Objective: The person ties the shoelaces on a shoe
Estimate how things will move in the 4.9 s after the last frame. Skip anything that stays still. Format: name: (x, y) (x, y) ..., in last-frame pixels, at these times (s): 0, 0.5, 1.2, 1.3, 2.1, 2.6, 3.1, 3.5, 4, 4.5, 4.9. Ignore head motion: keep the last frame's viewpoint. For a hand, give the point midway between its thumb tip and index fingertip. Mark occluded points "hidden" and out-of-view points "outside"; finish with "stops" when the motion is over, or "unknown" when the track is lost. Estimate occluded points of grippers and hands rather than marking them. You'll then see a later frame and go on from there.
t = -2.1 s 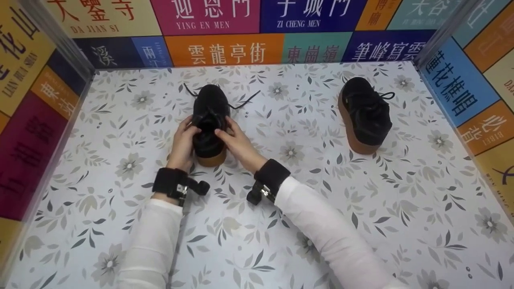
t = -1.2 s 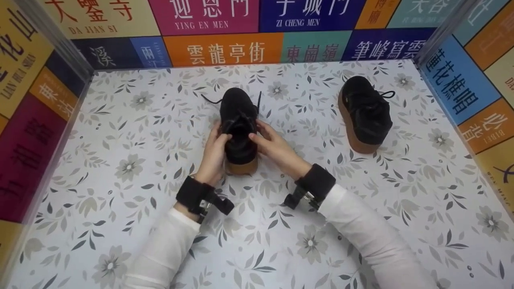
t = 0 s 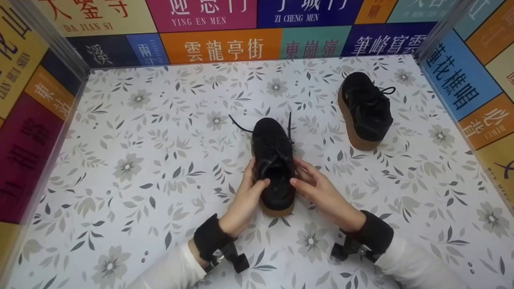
black shoelace: (274, 150) (274, 150) (274, 150) (274, 150) (272, 154) (272, 151) (269, 145) (268, 135) (267, 128) (271, 127) (271, 130)
left hand: (266, 163) (266, 167) (266, 164) (266, 164) (277, 150) (275, 141) (270, 129) (269, 113) (279, 97) (286, 93) (290, 96)
right hand: (297, 166) (297, 170) (296, 168) (297, 168) (299, 153) (295, 140) (291, 122) (287, 116) (279, 121) (275, 123) (274, 124)

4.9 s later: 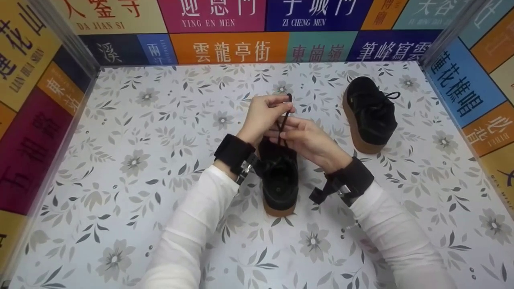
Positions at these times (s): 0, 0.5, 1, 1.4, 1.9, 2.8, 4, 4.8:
black shoelace: (282, 125) (281, 128) (280, 126) (280, 126) (276, 123) (267, 131) (266, 140) (265, 137)
left hand: (296, 98) (299, 106) (276, 99) (274, 115) (265, 114) (248, 129) (248, 157) (246, 158)

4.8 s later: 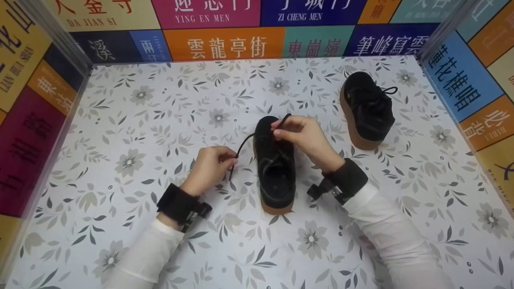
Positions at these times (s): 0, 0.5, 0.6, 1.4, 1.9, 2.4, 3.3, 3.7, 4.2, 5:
black shoelace: (262, 135) (263, 130) (265, 130) (276, 139) (278, 139) (278, 139) (275, 137) (274, 139) stops
left hand: (243, 156) (246, 145) (250, 144) (278, 148) (282, 146) (282, 148) (276, 139) (283, 143) (283, 142) (263, 138)

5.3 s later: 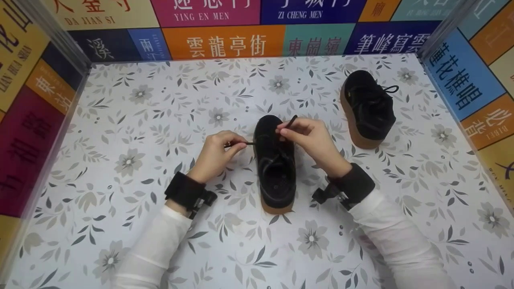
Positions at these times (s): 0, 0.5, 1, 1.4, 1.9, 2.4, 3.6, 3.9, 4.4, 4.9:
black shoelace: (270, 142) (269, 147) (269, 149) (270, 151) (270, 151) (270, 153) (271, 155) (272, 154) (272, 154) (273, 150)
left hand: (252, 141) (236, 147) (226, 151) (219, 154) (211, 156) (204, 159) (210, 167) (212, 169) (214, 167) (255, 151)
right hand: (285, 129) (292, 130) (298, 135) (301, 139) (306, 142) (310, 147) (311, 152) (310, 149) (305, 144) (297, 137)

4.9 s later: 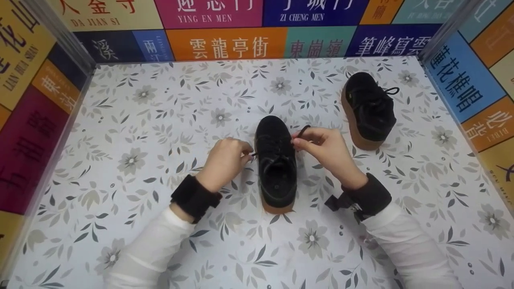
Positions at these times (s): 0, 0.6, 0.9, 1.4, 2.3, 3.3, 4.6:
black shoelace: (275, 150) (276, 147) (276, 147) (278, 144) (283, 133) (281, 130) (276, 134)
left hand: (256, 151) (268, 147) (267, 147) (271, 142) (285, 137) (291, 134) (283, 130)
right hand: (298, 138) (293, 134) (294, 133) (296, 132) (289, 126) (284, 123) (283, 123)

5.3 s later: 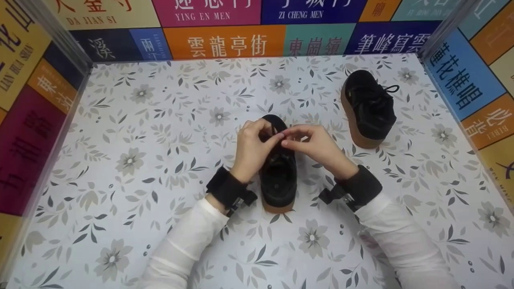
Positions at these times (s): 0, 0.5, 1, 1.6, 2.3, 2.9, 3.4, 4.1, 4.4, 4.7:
black shoelace: (277, 138) (275, 139) (274, 139) (266, 143) (258, 141) (259, 143) (263, 143) (269, 142) stops
left hand: (283, 130) (282, 130) (279, 129) (263, 125) (237, 133) (235, 142) (252, 136) (267, 136) stops

